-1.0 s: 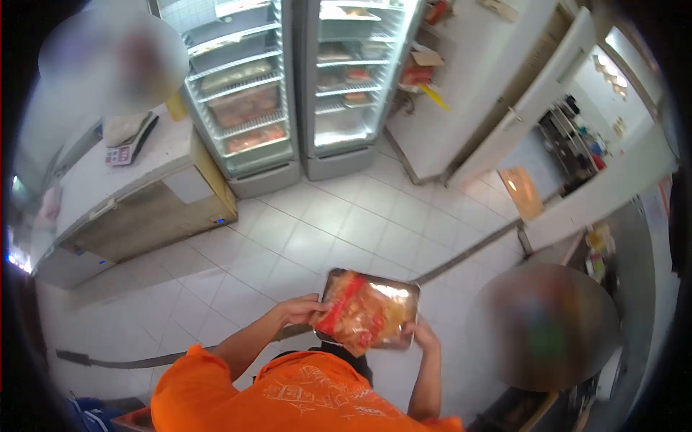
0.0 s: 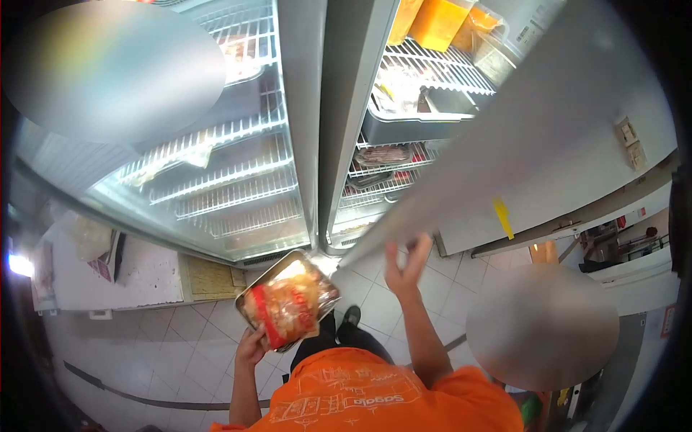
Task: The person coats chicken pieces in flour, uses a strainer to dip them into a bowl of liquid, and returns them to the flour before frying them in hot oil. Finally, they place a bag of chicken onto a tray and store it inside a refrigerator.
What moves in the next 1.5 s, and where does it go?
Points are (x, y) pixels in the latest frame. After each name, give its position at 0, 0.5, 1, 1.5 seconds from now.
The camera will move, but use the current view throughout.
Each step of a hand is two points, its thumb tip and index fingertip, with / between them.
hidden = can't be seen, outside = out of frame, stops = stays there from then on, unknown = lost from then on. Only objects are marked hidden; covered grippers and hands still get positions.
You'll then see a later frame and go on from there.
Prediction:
metal tray with bag of chicken: (288, 301) (397, 183) hidden hidden
glass refrigerator door: (487, 146) (548, 221) (577, 225) (525, 188)
left hand: (261, 325)/(267, 316) (387, 196)/(393, 191) (415, 209)/(421, 209) (394, 272)/(381, 212)
right hand: (391, 245)/(410, 228) (508, 327)/(522, 316) (450, 324)/(482, 303) (406, 358)/(431, 347)

